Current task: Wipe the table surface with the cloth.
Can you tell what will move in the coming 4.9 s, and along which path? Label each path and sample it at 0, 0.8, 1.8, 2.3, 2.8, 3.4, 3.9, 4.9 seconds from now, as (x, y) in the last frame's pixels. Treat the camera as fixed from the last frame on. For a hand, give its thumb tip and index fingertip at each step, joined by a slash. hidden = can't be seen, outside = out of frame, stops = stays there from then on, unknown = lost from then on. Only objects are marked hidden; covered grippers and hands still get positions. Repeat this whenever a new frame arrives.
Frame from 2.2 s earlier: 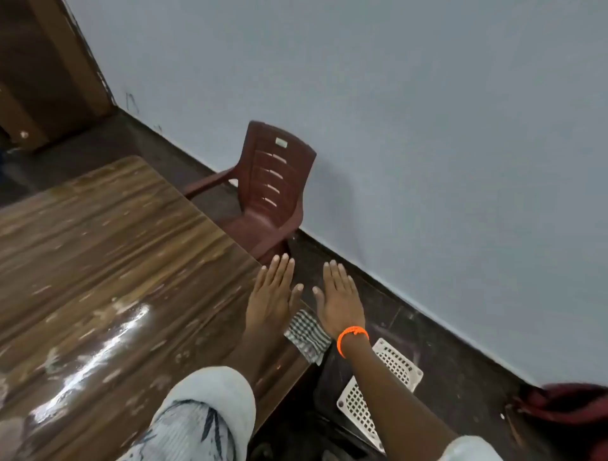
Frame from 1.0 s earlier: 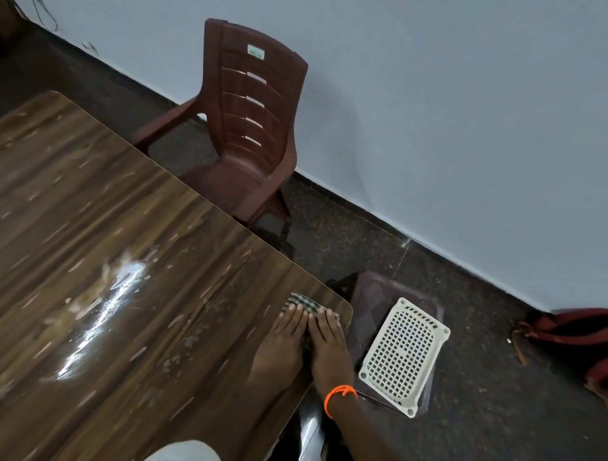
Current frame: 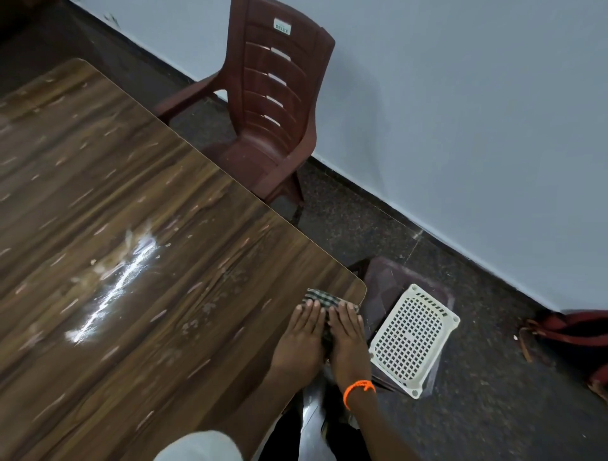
green and white checkered cloth: (328, 303) (313, 319) (277, 313) (293, 350) (248, 372) (225, 369) (248, 383) (173, 430)
left hand: (321, 346)/(316, 319) (310, 361)/(305, 329) (271, 342)/(271, 311) (293, 389)/(286, 356) (246, 407)/(246, 377) (217, 394)/(221, 365) (248, 411)/(247, 377) (185, 456)/(178, 419)
right hand: (333, 336)/(331, 308) (327, 348)/(319, 321) (293, 336)/(286, 312) (308, 367)/(301, 346) (268, 395)/(255, 372) (244, 384)/(238, 363) (268, 393)/(265, 373) (204, 446)/(197, 418)

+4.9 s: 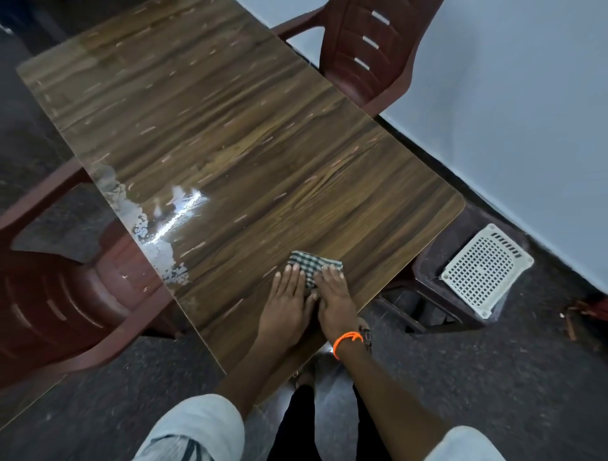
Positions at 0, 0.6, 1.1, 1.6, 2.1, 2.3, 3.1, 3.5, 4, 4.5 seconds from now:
green and white checkered cloth: (312, 267) (311, 277) (288, 329) (260, 318) (276, 324) (252, 305) (251, 321) (210, 336) (227, 296) (249, 318)
left hand: (311, 295)/(299, 274) (312, 304)/(297, 282) (299, 366)/(280, 349) (265, 355)/(250, 334) (283, 361)/(267, 339) (250, 340)/(241, 315) (243, 362)/(240, 334) (206, 376)/(203, 348) (219, 328)/(216, 306) (236, 355)/(237, 328)
right hand: (323, 295)/(318, 272) (320, 299)/(318, 282) (305, 350)/(295, 331) (271, 341)/(267, 323) (292, 337)/(287, 323) (266, 326)/(263, 308) (260, 341)/(262, 323) (216, 360)/(220, 341) (238, 314)/(239, 297) (262, 337)/(257, 321)

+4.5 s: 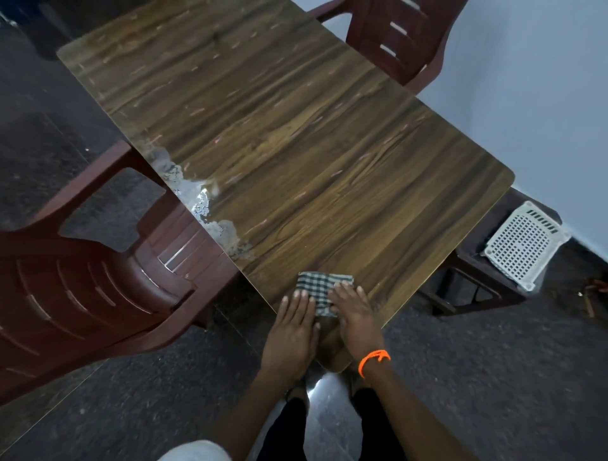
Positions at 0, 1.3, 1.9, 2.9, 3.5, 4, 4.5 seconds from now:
green and white checkered cloth: (322, 289) (329, 249) (339, 211) (379, 213) (382, 182) (417, 169) (430, 172)
left hand: (316, 323)/(310, 300) (351, 290)/(326, 266) (350, 231)/(327, 219) (389, 241)/(371, 220) (392, 205)/(372, 191) (431, 187)/(407, 174) (444, 199)/(424, 180)
right hand: (336, 308)/(330, 292) (354, 261)/(337, 254) (354, 226)/(343, 220) (401, 228)/(384, 215) (400, 199)/(388, 183) (434, 185)/(422, 171) (449, 190)/(436, 173)

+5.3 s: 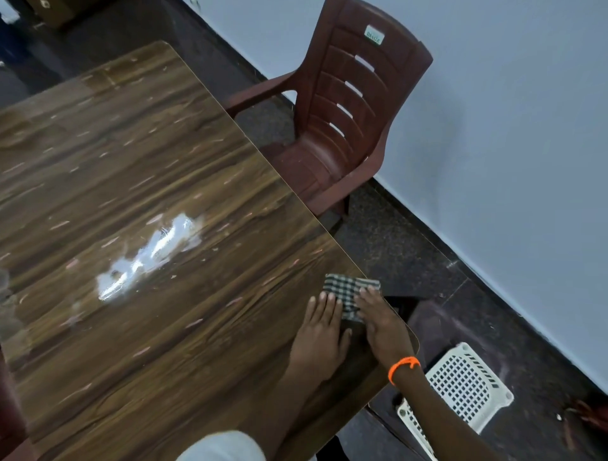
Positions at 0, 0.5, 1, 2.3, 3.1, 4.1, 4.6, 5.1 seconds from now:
green and white checkered cloth: (349, 294) (335, 298) (331, 245) (305, 276) (278, 284) (227, 286) (214, 326) (161, 332)
left hand: (349, 329)/(336, 302) (336, 335)/(323, 308) (324, 264)/(315, 248) (305, 310)/(292, 290) (274, 321)/(264, 300) (224, 317)/(219, 294) (215, 369)/(206, 337) (167, 375)/(154, 345)
right hand: (367, 315)/(357, 296) (355, 320)/(344, 301) (338, 267)/(334, 254) (329, 300)/(312, 277) (304, 300)/(287, 282) (247, 302)/(236, 288) (242, 344)/(225, 324) (180, 350)/(171, 333)

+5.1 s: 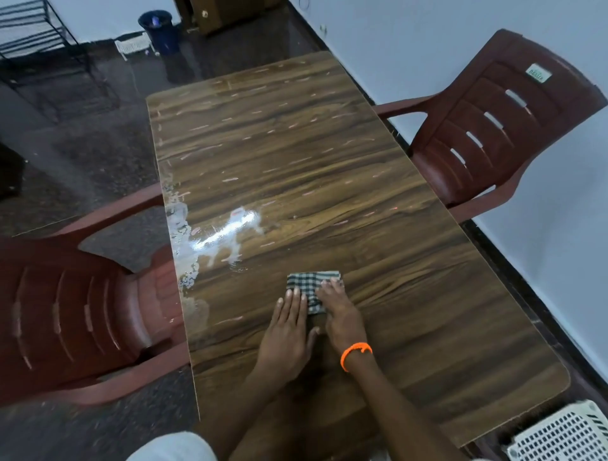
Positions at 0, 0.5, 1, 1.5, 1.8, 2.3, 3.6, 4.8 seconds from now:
green and white checkered cloth: (313, 289) (313, 274) (303, 312) (255, 310) (271, 327) (222, 321) (225, 289) (201, 265)
left hand: (315, 328)/(301, 299) (320, 305)/(301, 279) (309, 355)/(290, 327) (249, 351)/(242, 316) (253, 373)/(254, 335) (202, 360)/(208, 320) (207, 320)/(209, 295) (184, 289)/(192, 275)
right hand: (329, 309)/(317, 293) (326, 299)/(320, 278) (317, 349)/(309, 315) (271, 334)/(262, 312) (285, 363)/(279, 332) (228, 347)/(227, 327) (232, 309)/(234, 292) (205, 289)/(200, 267)

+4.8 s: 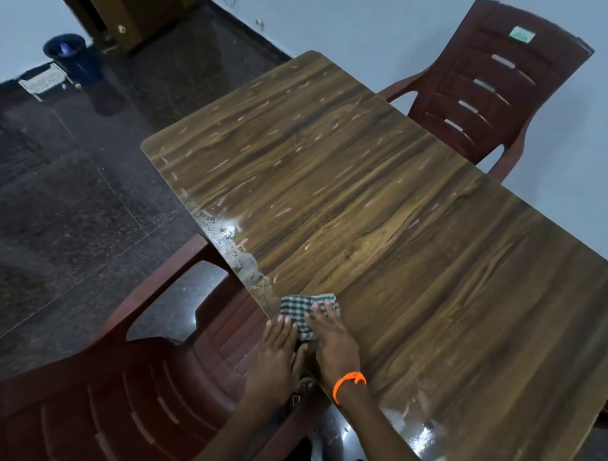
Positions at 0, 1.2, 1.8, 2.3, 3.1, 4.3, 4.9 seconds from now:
green and white checkered cloth: (305, 313) (382, 285) (368, 278) (394, 232) (412, 217) (455, 222) (445, 200)
left hand: (303, 346)/(295, 327) (379, 311)/(369, 286) (368, 312)/(356, 287) (394, 257)/(379, 240) (410, 240)/(395, 223) (454, 236)/(442, 218) (447, 218)/(434, 197)
right hand: (324, 337)/(306, 315) (393, 308)/(383, 290) (386, 297)/(374, 281) (406, 247)/(398, 234) (422, 233)/(419, 222) (464, 250)/(460, 226) (456, 226)/(449, 207)

